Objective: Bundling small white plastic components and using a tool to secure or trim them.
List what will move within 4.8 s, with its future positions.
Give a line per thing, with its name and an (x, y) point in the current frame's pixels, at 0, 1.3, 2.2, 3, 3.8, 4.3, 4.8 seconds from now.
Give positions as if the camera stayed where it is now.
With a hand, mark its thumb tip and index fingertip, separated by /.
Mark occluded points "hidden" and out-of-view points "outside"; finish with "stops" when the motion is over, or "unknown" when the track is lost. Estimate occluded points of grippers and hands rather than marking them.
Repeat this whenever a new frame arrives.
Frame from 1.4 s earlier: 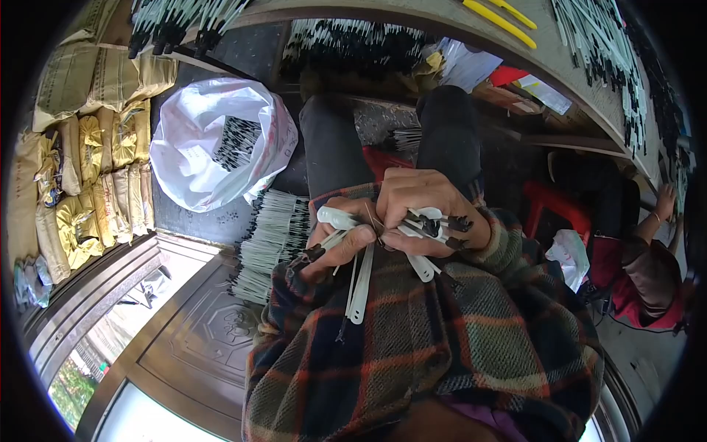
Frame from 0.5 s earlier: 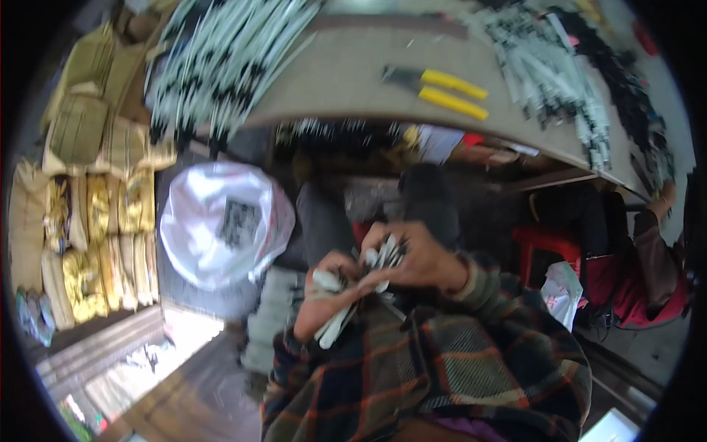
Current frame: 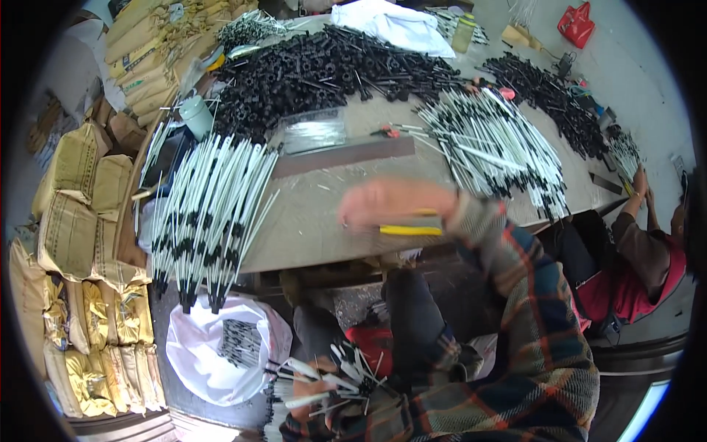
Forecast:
bundle of white umbrella ribs: (337, 383) (376, 416) (394, 412) stops
black plastic umbrella runner: hidden (374, 410) (395, 403) (391, 407) (389, 402) stops
left hand: (336, 384)/(331, 370) (381, 420)/(378, 399) (397, 411)/(379, 396) (392, 416)/(378, 405) (392, 415)/(377, 404) (392, 411)/(378, 402) (393, 411)/(384, 395)
right hand: (356, 226)/(344, 220) (394, 377)/(377, 387) (403, 407)/(383, 394) (393, 398)/(397, 395) (391, 396)/(390, 393) (391, 397)/(390, 393) (400, 409)/(391, 387)

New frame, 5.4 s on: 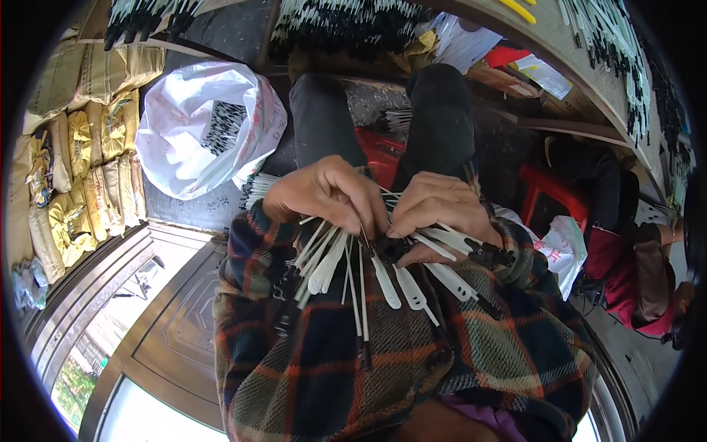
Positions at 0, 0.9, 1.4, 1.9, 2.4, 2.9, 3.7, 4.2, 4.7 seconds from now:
yellow-handled cutting pliers: (516, 8) (516, 8) (516, 8) (516, 8) (516, 8) (516, 8) outside (440, 151) (426, 180)
bundle of white umbrella ribs: (381, 256) (386, 244) (359, 177) (383, 181) (363, 223) (359, 226) (343, 168) (342, 198) (351, 205)
black plastic umbrella runner: (388, 248) (393, 235) (361, 174) (381, 191) (364, 224) (357, 230) (344, 171) (340, 199) (349, 205)
left hand: (358, 223)/(365, 231) (374, 235)/(392, 215) (365, 201)/(346, 156) (372, 201)/(374, 163) (373, 252)/(375, 203) (391, 245)/(378, 211) (373, 183)/(366, 157) (379, 218)/(369, 185) (384, 224)/(374, 182)
right hand: (398, 268)/(397, 230) (405, 253)/(385, 206) (367, 197)/(384, 160) (384, 210)/(404, 164) (380, 233)/(377, 221) (375, 227)/(383, 209) outside (437, 138)/(414, 114) (446, 183)/(439, 162)

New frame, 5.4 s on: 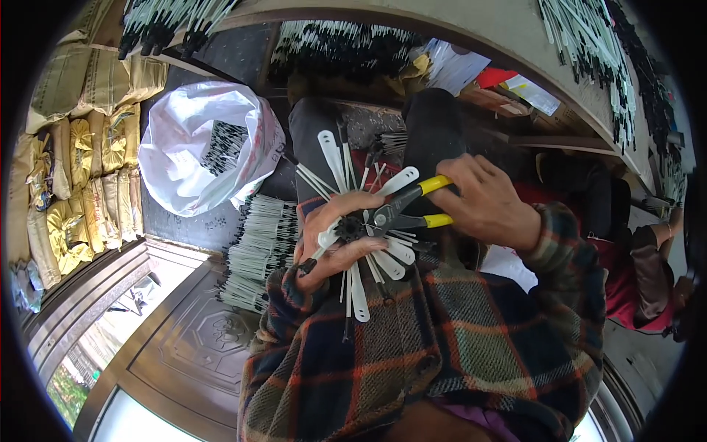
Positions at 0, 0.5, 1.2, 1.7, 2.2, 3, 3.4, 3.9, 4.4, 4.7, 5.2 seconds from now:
yellow-handled cutting pliers: (418, 206) (417, 215) (420, 232) (398, 203) (429, 205) (494, 64) (498, 1) (506, 9) stops
bundle of white umbrella ribs: (353, 228) (350, 229) (348, 228) (344, 213) (355, 221) (179, 165) outside hidden hidden hidden hidden
black plastic umbrella runner: (350, 229) (349, 229) (346, 229) (343, 214) (355, 221) hidden hidden hidden hidden hidden hidden
bundle of white umbrella ribs: hidden hidden hidden hidden hidden hidden hidden outside hidden (656, 207) (505, 110)
left hand: (383, 248)/(372, 198) (386, 263)/(383, 198) (379, 261)/(386, 212) (384, 230)/(363, 192) (385, 251)/(377, 213) (158, 173)/(154, 153) unknown
right hand: (444, 213)/(437, 195) (450, 225)/(442, 204) (461, 253)/(430, 230) (422, 209)/(414, 194) (464, 228)/(465, 204) (482, 93)/(503, 73) (499, 34)/(516, 17) (567, 13)/(573, 13) unknown

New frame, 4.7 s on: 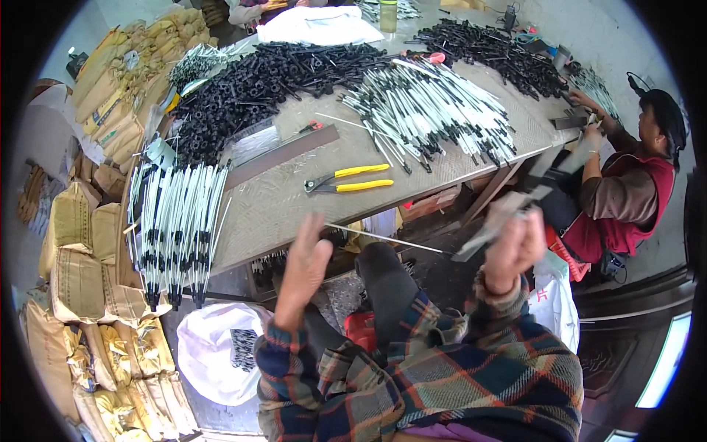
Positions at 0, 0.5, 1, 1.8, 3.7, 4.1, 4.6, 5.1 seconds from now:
bundle of white umbrella ribs: (503, 215) (375, 260) (338, 270) (327, 263) (319, 243) (326, 260) (334, 276) (341, 237)
left hand: (323, 242)/(311, 214) (338, 257)/(341, 246) (311, 242)/(320, 239) (302, 244)/(319, 242) (301, 223)/(306, 210) (306, 245)/(317, 226) (333, 260)/(349, 254) (332, 222)/(343, 200)
right hand: (515, 212)/(505, 214) (391, 261)/(393, 266) (374, 131)/(377, 137) (513, 158)/(503, 147) (380, 104)/(391, 99) (383, 99)/(401, 84) (455, 66)/(454, 60) (436, 218)/(432, 203)

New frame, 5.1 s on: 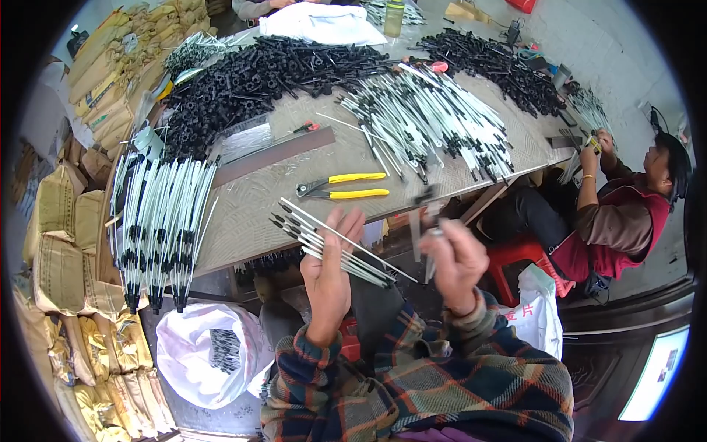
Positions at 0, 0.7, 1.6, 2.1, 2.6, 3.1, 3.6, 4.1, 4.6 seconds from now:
bundle of white umbrella ribs: (335, 249) (316, 276) (372, 267) (312, 272) (306, 288) (328, 278) (313, 271) (289, 293) (331, 279)
left hand: (327, 233)/(339, 209) (303, 260)/(323, 253) (367, 235)/(381, 226) (295, 250)/(301, 235) (283, 269)/(305, 262) (316, 246)/(327, 238) (284, 251)/(293, 248) (257, 279)/(276, 270) (314, 249)/(324, 240)
right hand: (435, 235)/(434, 219) (391, 104)/(398, 100) (576, 285)/(584, 272) (367, 221)/(359, 213) (364, 104)/(374, 107) (484, 229)/(485, 231) (362, 282)/(364, 281) (361, 122)/(367, 123) (503, 243)/(498, 241)

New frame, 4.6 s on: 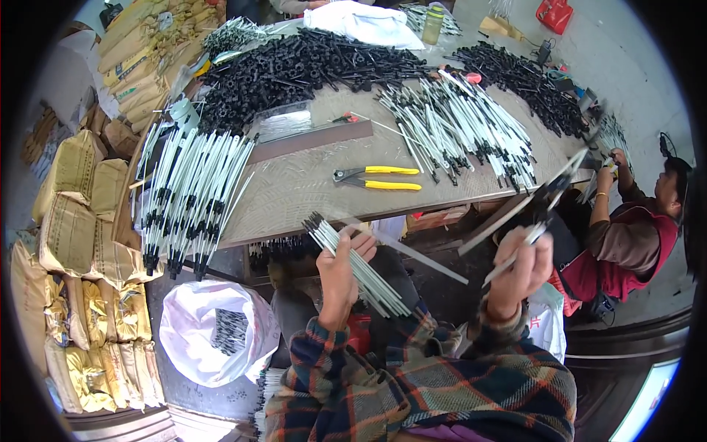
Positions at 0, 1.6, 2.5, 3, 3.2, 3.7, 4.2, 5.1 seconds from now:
bundle of white umbrella ribs: (356, 265) (355, 288) (334, 301) (287, 332) (323, 333) (320, 229) (311, 243) (314, 249)
left hand: (344, 234)/(352, 227) (374, 295)/(377, 287) (367, 313)/(377, 294) (306, 346)/(332, 312) (322, 406)/(366, 360) (333, 268)/(348, 258) (325, 283)/(341, 264) (330, 284)/(344, 269)
right hand: (525, 240)/(520, 238) (361, 277)/(353, 275) (362, 287)/(320, 292) (362, 332)/(331, 338) (383, 293)/(315, 269) (347, 167)/(338, 154) (335, 217)/(310, 210) (337, 220)/(321, 213)

